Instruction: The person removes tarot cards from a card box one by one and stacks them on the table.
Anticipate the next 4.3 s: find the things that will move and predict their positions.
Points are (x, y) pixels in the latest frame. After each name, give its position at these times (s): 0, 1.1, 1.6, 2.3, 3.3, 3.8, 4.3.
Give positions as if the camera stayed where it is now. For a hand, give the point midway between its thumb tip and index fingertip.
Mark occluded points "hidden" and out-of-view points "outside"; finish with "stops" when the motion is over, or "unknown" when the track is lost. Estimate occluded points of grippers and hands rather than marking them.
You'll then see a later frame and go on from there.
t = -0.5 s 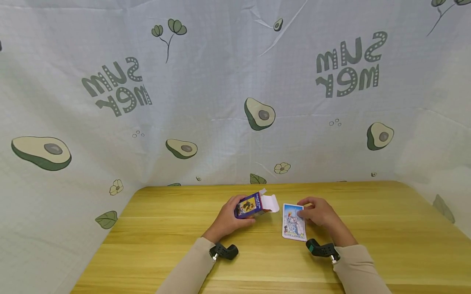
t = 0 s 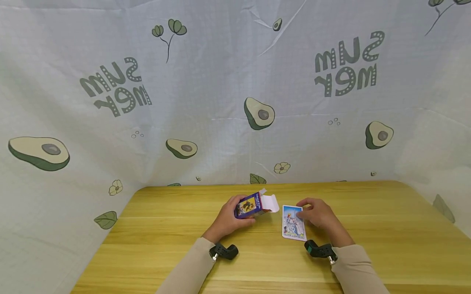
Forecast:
purple tarot card box: (249, 205) (249, 205) (250, 205) (242, 200) (233, 204) (232, 206) (231, 207)
left hand: (261, 210) (261, 211) (261, 210) (250, 204) (240, 207) (239, 209) (237, 210)

